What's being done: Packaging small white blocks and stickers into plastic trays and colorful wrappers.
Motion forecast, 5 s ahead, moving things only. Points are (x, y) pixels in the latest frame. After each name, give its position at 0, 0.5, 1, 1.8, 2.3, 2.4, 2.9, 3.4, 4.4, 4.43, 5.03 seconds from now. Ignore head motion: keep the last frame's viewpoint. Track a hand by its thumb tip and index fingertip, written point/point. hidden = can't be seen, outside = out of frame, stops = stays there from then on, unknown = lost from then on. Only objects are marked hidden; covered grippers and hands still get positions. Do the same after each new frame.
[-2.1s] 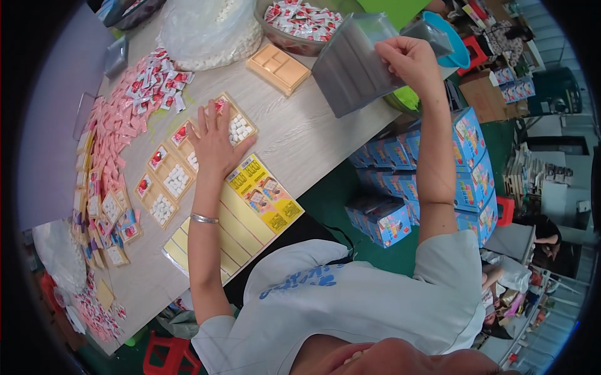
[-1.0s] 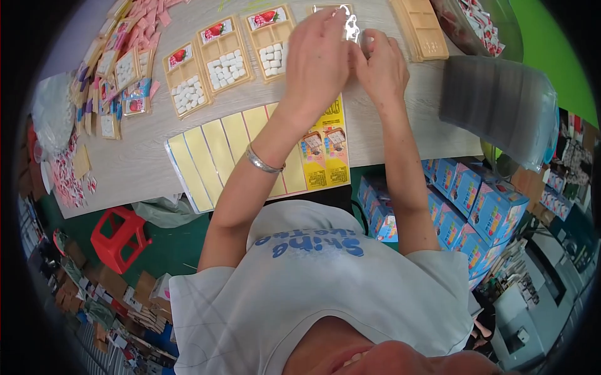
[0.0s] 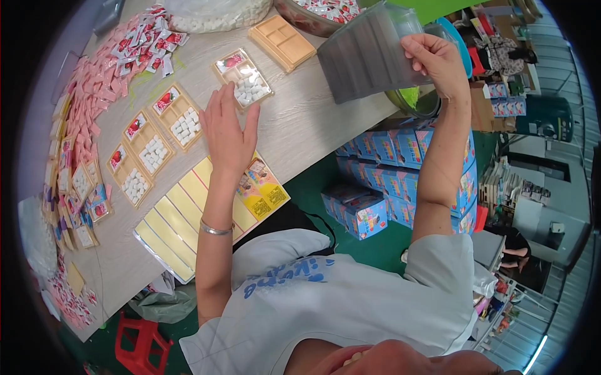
beige tray of white blocks: (179, 116) (179, 116) (181, 115) (212, 105) stops
beige tray of white blocks: (147, 142) (147, 142) (147, 142) (147, 142) (147, 142) (147, 142) (147, 142) (147, 142) (158, 140) (159, 139) (173, 133)
clear plastic lid: (404, 42) (370, 60) (180, 114) (212, 105) stops
clear plastic lid: hidden hidden hidden hidden hidden hidden (399, 42) (401, 45) (158, 139) (159, 139) (173, 133)
left hand: (258, 107)/(230, 84) (258, 166)/(239, 130) (178, 135)/(155, 125) (217, 108)/(190, 87) (194, 133)/(157, 125) (190, 133)/(154, 125) (173, 165)/(152, 143) (178, 166)/(161, 145) (178, 133)/(150, 118) (184, 130)/(157, 115) (189, 141)/(160, 119)
right hand: (403, 40)/(401, 43) (441, 68)/(420, 75) (195, 105)/(200, 97) (403, 46)/(400, 45) (398, 40)/(401, 46) (394, 38)/(400, 44) (400, 37)/(398, 41) (399, 38)/(399, 44) (186, 120)/(184, 104) (191, 113)/(188, 96) (404, 43)/(400, 44)

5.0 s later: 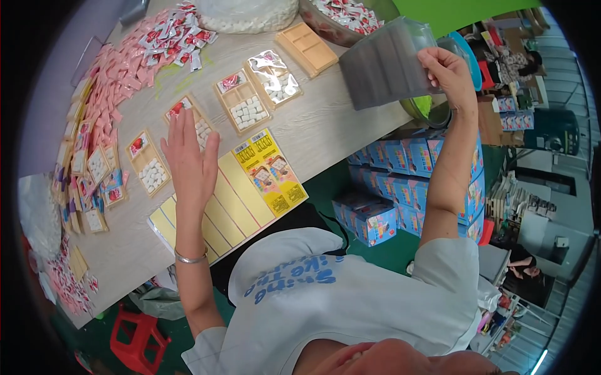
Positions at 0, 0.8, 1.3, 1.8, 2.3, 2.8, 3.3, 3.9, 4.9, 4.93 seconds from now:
clear plastic lid: (418, 54) (434, 71) (147, 164) (143, 159) (153, 167) stops
yellow sticker label: (261, 177) (261, 177) (261, 177) (261, 177) (261, 177) (264, 189) (379, 258) (147, 182) (150, 155) (150, 155)
colorful sticker sheet: (228, 199) (228, 199) (228, 199) (228, 199) (228, 199) (232, 217) (231, 211) (221, 212) stops
left hand: (215, 134)/(187, 111) (248, 173)/(233, 140) (142, 165)/(127, 166) (175, 151)/(148, 138) (236, 163)/(230, 164) (234, 163)/(229, 164) (237, 160)/(225, 159) (138, 188)/(145, 181) (150, 159)/(142, 168) (151, 158)/(143, 167)
right hand: (419, 53)/(416, 55) (451, 73)/(449, 68) (159, 159)/(165, 153) (250, 137)/(246, 122) (254, 157)/(243, 152) (253, 159)/(240, 157) (402, 241)/(406, 239) (166, 145)/(169, 132) (160, 141)/(159, 116) (160, 142)/(159, 117)

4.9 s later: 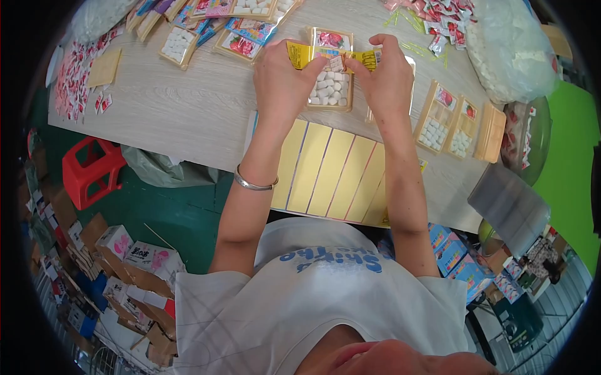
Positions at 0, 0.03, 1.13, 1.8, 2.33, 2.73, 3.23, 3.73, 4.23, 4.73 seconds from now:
beige tray of white blocks: (330, 69) (330, 69) (372, 191) (378, 197) hidden hidden hidden hidden hidden hidden
clear plastic lid: (330, 69) (330, 69) (372, 191) (378, 197) hidden hidden hidden hidden hidden hidden
yellow sticker label: (334, 61) (335, 61) (384, 213) (380, 208) hidden hidden hidden hidden hidden hidden
yellow sticker label: (402, 216) (402, 216) (402, 216) (402, 216) (402, 216) (402, 216) (402, 216) (408, 209) (417, 324) (435, 155)
left hand: (322, 59)/(299, 54) (323, 60)/(301, 55) (359, 206)/(365, 177) (370, 204)/(382, 180) (352, 55)/(344, 41) (398, 174)/(407, 147) (400, 158)/(400, 153) (400, 155)/(398, 151) (399, 155)/(398, 149) (380, 149)/(402, 124)
right hand: (347, 58)/(375, 42) (347, 58)/(375, 42) (381, 217)/(390, 204) (380, 185)/(392, 166) (432, 178)/(444, 168) (411, 169)/(417, 153) (408, 170)/(409, 158) (410, 168)/(410, 160) (447, 332)/(451, 328) (437, 146)/(457, 139)

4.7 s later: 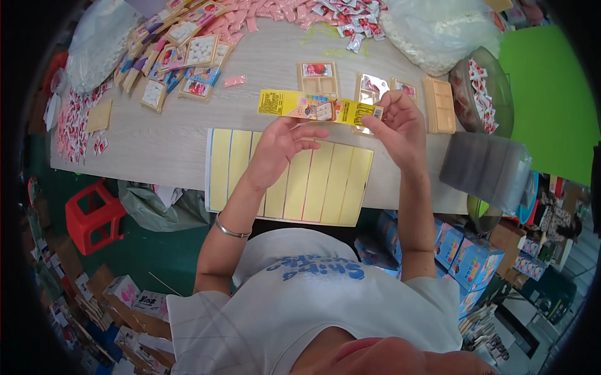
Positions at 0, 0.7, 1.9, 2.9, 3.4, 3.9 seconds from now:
beige tray of white blocks: (318, 89) (318, 89) (320, 97) (323, 209) (304, 172) outside
clear plastic lid: (318, 89) (318, 89) (320, 97) (317, 206) (303, 170) hidden
yellow sticker label: (320, 108) (321, 79) (321, 90) (340, 222) (305, 167) outside
left hand: (296, 130)/(317, 108) (309, 80)/(299, 85) (306, 94)/(301, 88) (306, 213)/(307, 198) (298, 169)/(307, 154) (239, 16)/(245, 12)
right hand: (362, 119)/(378, 106) (343, 80)/(360, 65) (351, 97)/(366, 79) (341, 214)/(336, 210) (368, 172)/(379, 157) (370, 154)/(376, 141)

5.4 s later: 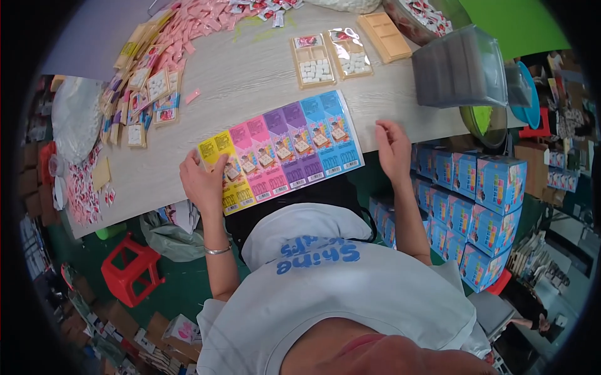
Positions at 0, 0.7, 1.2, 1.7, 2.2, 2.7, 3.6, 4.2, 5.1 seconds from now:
colorful sticker sheet: (280, 150) (280, 156) (280, 158) (268, 105) (287, 123) (305, 156) (314, 178) (334, 181) (293, 185)
left hand: (219, 157)/(197, 153) (197, 170)/(192, 164) (180, 211)/(171, 174) (174, 169)/(166, 145) (171, 161)/(165, 134) (185, 154)/(184, 131) (270, 164)/(285, 154) (270, 164)/(272, 160) (234, 180)/(228, 170)
right hand: (380, 125)/(381, 119) (365, 119)/(366, 119) (369, 92)/(362, 78) (377, 83)/(392, 38) (392, 94)/(386, 71) (424, 98)/(419, 95) (297, 154)/(288, 140) (293, 158)/(295, 149) (269, 169)/(272, 158)

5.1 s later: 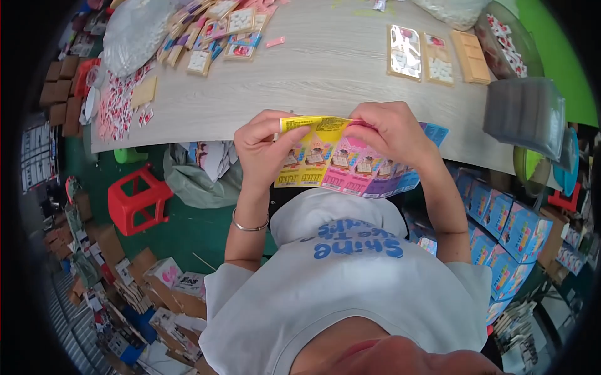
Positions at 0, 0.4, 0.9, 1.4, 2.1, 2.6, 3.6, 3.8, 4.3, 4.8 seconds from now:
colorful sticker sheet: (362, 157) (336, 150) (340, 138) (339, 134) (347, 132) (345, 134) (357, 137) (360, 138) (357, 142) (371, 142)
left hand: (302, 132)/(301, 119) (258, 129)/(257, 125) (347, 111)/(342, 97) (346, 108)/(340, 101) (347, 110)/(346, 100) (352, 112)/(351, 100) (394, 137)/(398, 103) (391, 128)/(389, 102) (390, 124)/(393, 109) (348, 166)/(341, 136)
right hand: (344, 133)/(351, 123) (378, 121)/(383, 118) (370, 110)/(371, 105) (413, 128)/(421, 119) (421, 124)/(427, 116) (407, 133)/(405, 129) (407, 137)/(403, 120) (407, 135)/(404, 119) (418, 132)/(409, 118) (427, 118)/(423, 103)

